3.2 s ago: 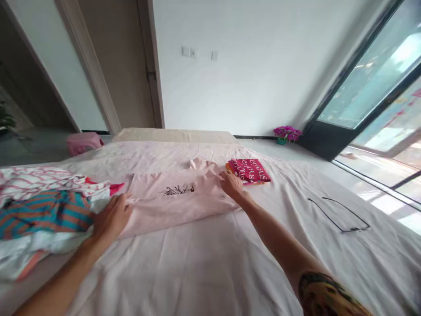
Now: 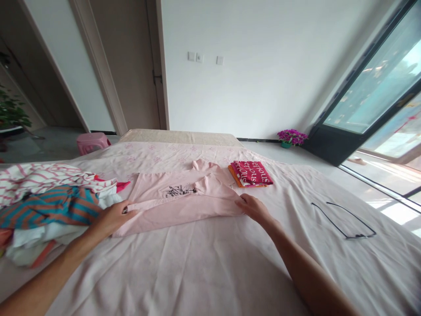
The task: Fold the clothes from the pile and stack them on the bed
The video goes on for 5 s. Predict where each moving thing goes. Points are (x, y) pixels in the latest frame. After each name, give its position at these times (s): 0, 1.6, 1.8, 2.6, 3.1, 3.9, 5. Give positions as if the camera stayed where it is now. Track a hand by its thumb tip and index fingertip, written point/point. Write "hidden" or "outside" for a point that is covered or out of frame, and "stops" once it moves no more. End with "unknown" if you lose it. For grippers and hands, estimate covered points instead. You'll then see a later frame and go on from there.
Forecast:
pink T-shirt with black print: (180, 200) (180, 202) (182, 202) (181, 202) (180, 202) (179, 207) (178, 209)
right hand: (238, 201)/(240, 206) (240, 201)/(244, 209) (243, 203)/(246, 208) (214, 193)/(212, 184) (211, 167)/(209, 164) (222, 197)/(210, 195) (229, 199)/(226, 186)

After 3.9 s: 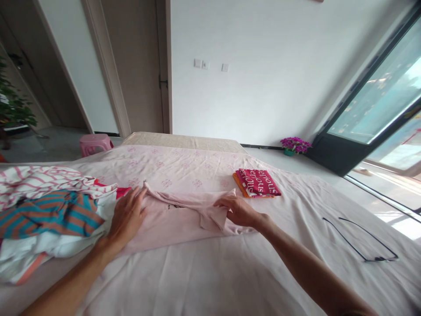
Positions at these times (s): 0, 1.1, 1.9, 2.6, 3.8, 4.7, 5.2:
left hand: (146, 206)/(147, 191) (139, 194)/(141, 193) (133, 202)/(138, 199) (124, 232)/(132, 229) (143, 232)/(159, 229) (178, 226)/(185, 208) (149, 221)/(154, 205)
right hand: (228, 210)/(215, 207) (235, 211)/(232, 196) (242, 204)/(236, 196) (257, 233)/(243, 227) (245, 208)/(241, 197) (227, 208)/(229, 196) (238, 210)/(234, 200)

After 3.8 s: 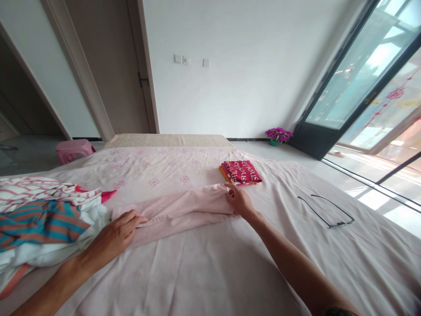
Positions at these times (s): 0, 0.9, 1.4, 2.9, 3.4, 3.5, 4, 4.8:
pink T-shirt with black print: (176, 212) (178, 212) (176, 213) (169, 215) (169, 214) (169, 215) (170, 213) (191, 207)
left hand: (131, 228)/(148, 224) (167, 219)/(173, 202) (138, 218)/(142, 203) unknown
right hand: (229, 195)/(226, 185) (213, 197)/(215, 187) (223, 198)/(220, 190) (201, 208)/(198, 194) (202, 207)/(198, 195) (201, 205)/(196, 194) (173, 223)/(170, 208) (190, 201)/(186, 195)

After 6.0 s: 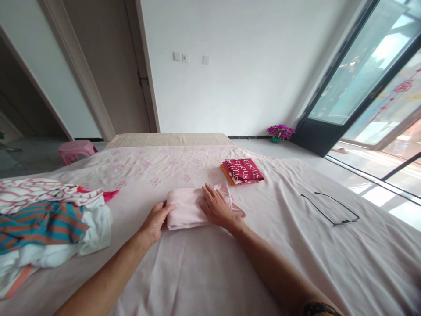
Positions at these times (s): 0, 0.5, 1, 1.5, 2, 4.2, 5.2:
pink T-shirt with black print: (196, 207) (168, 215) (166, 218) (169, 217) (174, 217) hidden (196, 208)
left hand: (178, 205)/(177, 202) (144, 207)/(146, 198) (147, 210)/(147, 203) (183, 208)/(176, 206) (180, 215)/(180, 202) unknown
right hand: (202, 203)/(203, 188) (186, 220)/(185, 209) (188, 219)/(184, 209) (190, 218)/(181, 216) (204, 198)/(208, 195) unknown

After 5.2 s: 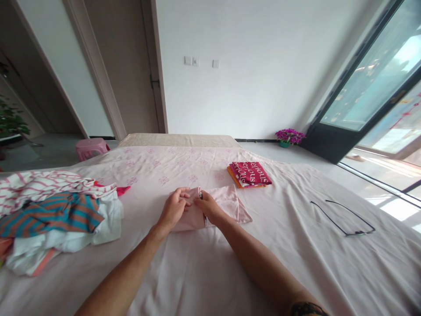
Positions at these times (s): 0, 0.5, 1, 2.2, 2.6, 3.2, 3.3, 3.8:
left hand: (186, 201)/(189, 189) (197, 210)/(194, 196) (181, 206)/(175, 194) (199, 193)/(192, 179) (208, 195)/(207, 186) (211, 211)/(208, 195) (212, 214)/(210, 197) (208, 222)/(207, 202)
right hand: (193, 200)/(191, 200) (210, 199)/(208, 182) (206, 204)/(207, 191) (199, 201)/(196, 210) (209, 189)/(200, 199) (221, 193)/(213, 198) (222, 195)/(218, 192) (215, 210)/(213, 197)

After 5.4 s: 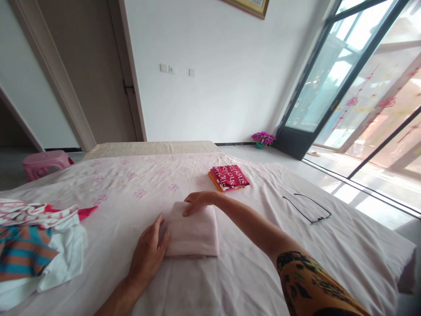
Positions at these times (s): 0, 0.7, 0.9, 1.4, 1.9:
pink T-shirt with black print: (191, 231) (227, 178) (232, 170) (232, 172) (233, 174)
left hand: (166, 231)/(162, 215) (163, 233)/(165, 219) (164, 233)/(166, 220) stops

